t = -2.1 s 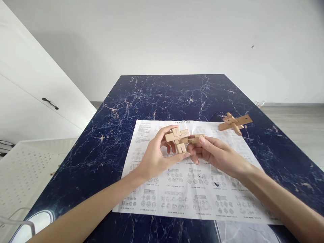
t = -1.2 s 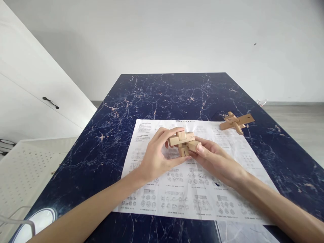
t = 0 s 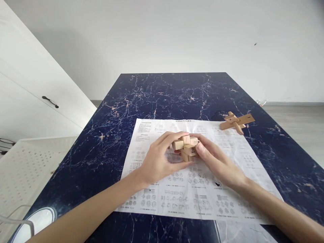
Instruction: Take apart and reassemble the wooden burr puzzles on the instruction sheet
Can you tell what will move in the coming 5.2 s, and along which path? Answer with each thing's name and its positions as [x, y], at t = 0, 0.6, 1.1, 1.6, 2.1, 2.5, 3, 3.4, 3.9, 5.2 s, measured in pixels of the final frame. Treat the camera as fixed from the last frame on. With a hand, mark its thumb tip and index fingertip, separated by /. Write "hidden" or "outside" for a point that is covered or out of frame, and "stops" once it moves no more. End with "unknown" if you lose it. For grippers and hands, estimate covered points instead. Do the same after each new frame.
square notched wooden bar marked 1: [186, 151] [188, 156] [189, 158] [188, 150] [211, 143] [245, 146] stops
square notched wooden bar marked 2: [183, 143] [188, 149] [190, 154] [188, 156] [210, 137] [247, 141] stops
square notched wooden bar marked 3: [189, 148] [188, 147] [187, 153] [187, 150] [209, 142] [243, 144] [248, 147] stops
left hand: [196, 163]/[192, 136] [199, 176]/[195, 142] [200, 178]/[197, 141] [198, 170]/[196, 135] [185, 151]/[180, 132] [183, 150]/[183, 140] [180, 148]/[183, 145] [159, 135]/[160, 134] [142, 133]/[143, 133] [144, 155]/[151, 158]
right hand: [194, 143]/[182, 138] [195, 150]/[196, 156] [196, 148]/[208, 165] [196, 145]/[209, 164] [216, 140]/[234, 156] [254, 145]/[270, 166] [237, 178]/[252, 203] [229, 185]/[243, 206] [229, 184]/[242, 206] [228, 182]/[237, 203]

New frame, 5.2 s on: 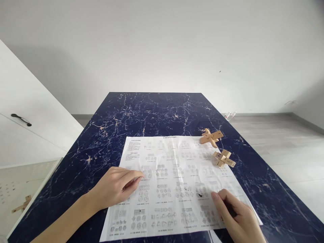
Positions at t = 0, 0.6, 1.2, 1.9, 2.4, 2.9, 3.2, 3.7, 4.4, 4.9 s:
flat slotted wooden slat marked 1: [212, 137] [212, 137] [212, 137] [212, 137] [212, 137] [212, 137] [212, 137] [207, 139] [180, 141] [134, 178]
flat slotted wooden slat marked 2: [212, 141] [212, 141] [212, 141] [212, 141] [212, 141] [212, 141] [212, 141] [210, 142] [184, 140] [129, 175]
flat notched wooden slat marked 3: [206, 134] [206, 134] [206, 134] [206, 134] [206, 134] [206, 134] [206, 134] [205, 135] [182, 141] [138, 177]
left hand: [137, 178]/[143, 180] [139, 178]/[142, 179] [140, 180]/[142, 181] [141, 176]/[143, 176] [141, 179]/[145, 180] [140, 179]/[144, 180] [140, 180]/[144, 180] [140, 181]/[143, 182] [138, 177]/[142, 173] [147, 200]/[139, 155]
right hand: [211, 195]/[221, 214] [212, 194]/[222, 214] [219, 191]/[225, 211] [215, 195]/[223, 213] [215, 194]/[223, 213] [210, 194]/[222, 210] [215, 166]/[220, 171] [219, 139]/[212, 137] [191, 142]/[185, 140] [149, 176]/[136, 171]

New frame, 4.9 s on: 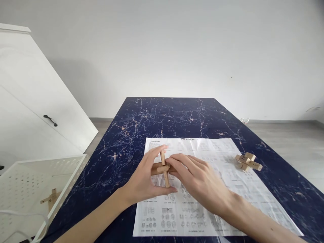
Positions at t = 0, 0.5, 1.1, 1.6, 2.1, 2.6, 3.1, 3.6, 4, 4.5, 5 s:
flat slotted wooden slat marked 1: [164, 169] [169, 171] [171, 169] [172, 170] [178, 160] [179, 153] [177, 156] stops
flat slotted wooden slat marked 2: [158, 167] [160, 169] [163, 167] [162, 166] [160, 165] [167, 166] [166, 164] [169, 168] [168, 170] [148, 150] [167, 176]
flat notched wooden slat marked 3: [165, 169] [168, 172] [170, 176] [170, 175] [169, 173] [167, 171] [167, 170] [171, 170] [170, 175] [174, 172] [185, 151]
left hand: [176, 192]/[167, 148] [177, 194]/[172, 152] [178, 199]/[174, 155] [177, 201]/[173, 153] [176, 194]/[166, 150] [176, 190]/[167, 152] [176, 188]/[168, 152] [176, 182]/[167, 155] [171, 172]/[167, 173] [154, 150]/[151, 159] [170, 173]/[162, 180]
right hand: [177, 168]/[165, 162] [176, 172]/[171, 164] [178, 170]/[173, 162] [178, 171]/[172, 163] [186, 164]/[182, 155] [183, 156]/[183, 152] [176, 175]/[175, 177] [173, 177]/[178, 185] [171, 184]/[178, 190] [178, 176]/[186, 185] [190, 152]/[189, 155]

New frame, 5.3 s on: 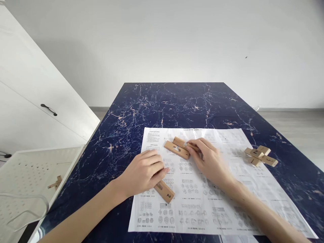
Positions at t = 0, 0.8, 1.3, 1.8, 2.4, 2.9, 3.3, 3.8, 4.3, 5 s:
flat slotted wooden slat marked 1: [177, 150] [166, 173] [156, 148] [152, 143] [148, 144] stops
flat slotted wooden slat marked 2: [163, 190] [162, 184] [152, 155] [148, 150] stops
flat notched wooden slat marked 3: [184, 144] [175, 167] [160, 140] [155, 136] [152, 136] stops
square notched wooden bar marked 1: [259, 157] [259, 157] [259, 157] [259, 157] [259, 157] [257, 156] [253, 152] [169, 170] [171, 178] [169, 176]
square notched wooden bar marked 2: [263, 151] [263, 151] [263, 151] [263, 151] [263, 151] [261, 152] [257, 148] [170, 160] [165, 173] [163, 169]
square notched wooden bar marked 3: [263, 158] [263, 158] [263, 158] [263, 158] [263, 158] [261, 159] [256, 154] [171, 167] [174, 175] [174, 173]
left hand: [168, 167]/[160, 175] [176, 206]/[180, 165] [163, 160]/[164, 137] [158, 152]/[156, 130] [156, 145]/[155, 127] [154, 149]/[156, 131] [155, 151]/[158, 134] [175, 194]/[172, 147] [180, 205]/[180, 163] [182, 201]/[176, 160]
right hand: [189, 147]/[186, 146] [184, 156]/[176, 156] [185, 157]/[178, 154] [184, 159]/[177, 157] [232, 176]/[222, 170] [265, 164]/[263, 149] [259, 158]/[260, 158] [178, 172]/[177, 170] [173, 184]/[173, 188] [177, 175]/[167, 172]

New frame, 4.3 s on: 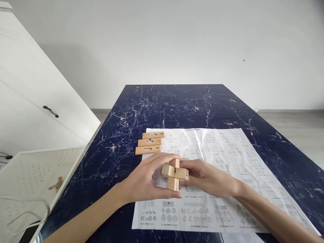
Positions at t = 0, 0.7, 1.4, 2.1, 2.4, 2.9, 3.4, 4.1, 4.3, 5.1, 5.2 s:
square notched wooden bar marked 1: [174, 175] [171, 173] [173, 174] [170, 167] [173, 167] [171, 172] [171, 170] [173, 172] [172, 168] [171, 162] [165, 155]
square notched wooden bar marked 2: [168, 170] [165, 167] [168, 166] [173, 169] [174, 161] [169, 162] [169, 161] [164, 165] [162, 164] [159, 170] [159, 165]
square notched wooden bar marked 3: [177, 173] [176, 171] [176, 171] [170, 163] [171, 165] [175, 170] [176, 170] [169, 174] [170, 170] [164, 174] [173, 172]
left hand: [183, 202]/[182, 161] [185, 198]/[178, 158] [187, 198]/[177, 156] [184, 199]/[173, 147] [181, 192]/[174, 149] [180, 191]/[178, 167] [181, 191]/[176, 167] [183, 198]/[178, 170] [181, 189]/[177, 163] [180, 181]/[172, 149] [173, 167]/[163, 144]
right hand: [176, 181]/[175, 186] [179, 173]/[169, 170] [181, 171]/[173, 169] [174, 169]/[177, 170] [179, 164]/[181, 176] [180, 174]/[190, 183] [180, 169]/[195, 183] [175, 179]/[188, 184] [174, 174]/[181, 179] [171, 179]/[183, 185] [172, 175]/[183, 182]

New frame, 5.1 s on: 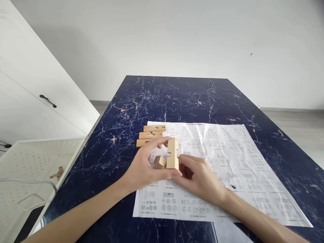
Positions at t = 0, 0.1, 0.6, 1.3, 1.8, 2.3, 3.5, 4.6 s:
square notched wooden bar marked 1: [173, 155] [167, 147] [160, 154] hidden hidden [145, 149] stops
square notched wooden bar marked 2: [160, 162] [160, 158] [185, 140] [182, 141] [171, 153] [175, 172] [175, 179] [178, 172]
square notched wooden bar marked 3: [165, 167] [174, 165] [188, 147] [187, 148] [177, 160] [180, 178] [178, 170] [180, 151]
left hand: [182, 174]/[174, 142] [175, 160]/[165, 137] [174, 163]/[157, 145] [164, 150]/[160, 146] [162, 154]/[167, 144] [177, 172]/[167, 172] [182, 180]/[169, 177] [176, 173]/[169, 178]
right hand: [171, 171]/[183, 178] [172, 168]/[184, 175] [187, 147]/[198, 159] [185, 149]/[198, 160] [176, 165]/[184, 170] [181, 173]/[199, 184] [176, 158]/[193, 175] [186, 140]/[196, 171]

